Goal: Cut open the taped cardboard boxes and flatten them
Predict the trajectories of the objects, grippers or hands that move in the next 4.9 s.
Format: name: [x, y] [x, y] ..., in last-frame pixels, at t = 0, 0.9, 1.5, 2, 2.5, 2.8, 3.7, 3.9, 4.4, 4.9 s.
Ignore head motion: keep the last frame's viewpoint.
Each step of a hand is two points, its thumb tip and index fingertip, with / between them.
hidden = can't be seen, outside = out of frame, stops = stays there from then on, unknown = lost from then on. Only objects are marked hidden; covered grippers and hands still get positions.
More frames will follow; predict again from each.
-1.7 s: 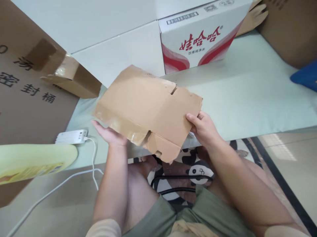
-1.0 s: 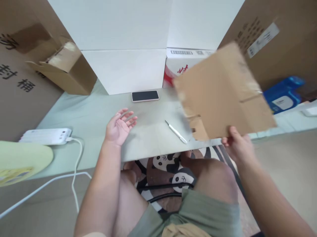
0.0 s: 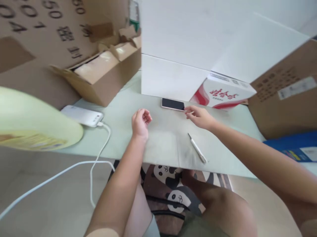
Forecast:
small taped cardboard box: [97, 78] [89, 84] [163, 136] [194, 127] [195, 132] [180, 132] [199, 123] [184, 115] [185, 113] [185, 111]
white utility knife: [198, 149] [198, 149] [198, 149] [198, 149] [198, 149] [198, 149] hidden hidden [194, 141] [200, 140]
left hand: [143, 109]/[146, 114] [86, 117]/[91, 123] [146, 99]/[149, 103] [150, 109]/[149, 116] [163, 114]/[160, 108] [156, 113]/[157, 111] [159, 116]/[163, 119] [154, 115]/[159, 115] unknown
right hand: [187, 115]/[184, 111] [115, 100]/[105, 96] unknown

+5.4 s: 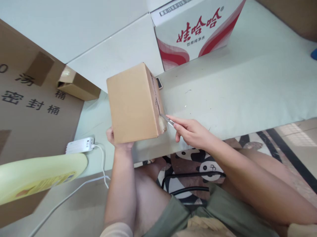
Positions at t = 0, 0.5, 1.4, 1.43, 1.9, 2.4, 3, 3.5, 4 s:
small taped cardboard box: [136, 104] [140, 106] [140, 105] [140, 105] [142, 106] [147, 111] [146, 107] [147, 108] [143, 105]
white utility knife: [172, 123] [173, 122] [172, 123] [172, 123] [170, 127] [172, 131] [169, 129] [170, 135] [171, 131]
left hand: [111, 125]/[122, 124] [117, 124]/[125, 116] [115, 124]/[124, 119] [115, 124]/[124, 118] [116, 124]/[124, 112] [122, 124]/[129, 113] [117, 121]/[128, 116] [120, 122]/[129, 116] [117, 121]/[128, 116]
right hand: [173, 125]/[164, 116] [174, 125]/[166, 115] [173, 126]/[164, 116] [173, 126]/[164, 117] [171, 129]/[162, 120] [172, 132]/[163, 127] [171, 131]/[161, 121] [172, 136]/[163, 123] [173, 132]/[164, 119]

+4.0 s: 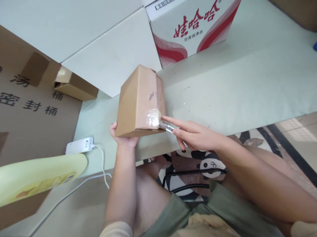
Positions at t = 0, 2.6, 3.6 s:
small taped cardboard box: [141, 103] [146, 118] [149, 103]
left hand: [114, 121]/[125, 115] [121, 122]/[117, 118] [143, 126]/[111, 110]
right hand: [171, 130]/[162, 118] [175, 129]/[168, 127] [170, 146]/[160, 137]

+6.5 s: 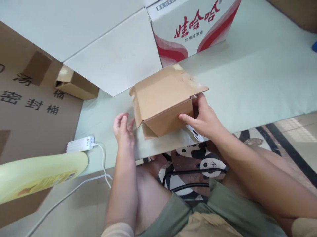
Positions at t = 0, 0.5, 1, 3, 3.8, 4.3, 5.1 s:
small taped cardboard box: [166, 100] [163, 98] [158, 96] [171, 111] [137, 97] [135, 99] [231, 70]
left hand: [126, 115]/[124, 116] [151, 131]/[145, 119] [145, 122]/[136, 116] [137, 122]/[136, 119] [124, 112]/[130, 113] [122, 113]/[133, 111] [135, 112]/[140, 114]
right hand: [178, 116]/[185, 93] [178, 118]/[175, 106] [182, 113]/[184, 100] [194, 97]/[194, 104] [166, 124]/[174, 131] [168, 121]/[174, 119] [231, 99]/[234, 99]

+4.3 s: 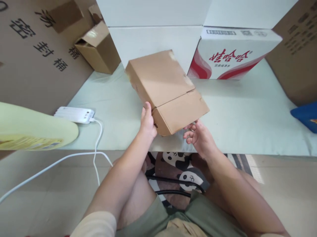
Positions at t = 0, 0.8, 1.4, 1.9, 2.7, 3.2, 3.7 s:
small taped cardboard box: [166, 92] [250, 102] outside hidden hidden hidden hidden
open-flapped brown cardboard box: [99, 49] [99, 49] [99, 49] [99, 49] [99, 49] [101, 53] [122, 101]
left hand: [148, 99]/[153, 102] [159, 103]/[160, 107] [161, 104]/[163, 109] [146, 102]/[151, 108] [111, 102]/[120, 108] [102, 103]/[112, 108] [79, 104]/[81, 101]
right hand: [193, 122]/[191, 123] [243, 123]/[244, 125] outside [214, 87]/[218, 83] [103, 75]/[94, 58] [102, 65]/[103, 48] [148, 108]/[146, 90]

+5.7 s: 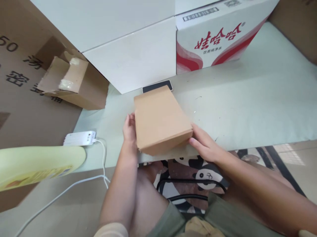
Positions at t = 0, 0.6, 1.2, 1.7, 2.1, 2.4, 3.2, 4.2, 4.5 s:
taped cardboard box with torn seam: [161, 120] [178, 115] [162, 115] [159, 113] [177, 115] [177, 116] [172, 115] [184, 122] [204, 138]
white utility knife: hidden hidden [192, 129] [201, 115] [225, 95] [248, 113] [205, 146] [248, 132] [243, 121]
right hand: [187, 140]/[179, 120] [195, 138]/[190, 126] [191, 131]/[190, 124] [197, 118]/[197, 116] [223, 100]/[223, 88] [223, 104]/[224, 98] [187, 134]/[189, 137] [226, 115]/[221, 113] [211, 107]/[206, 102]

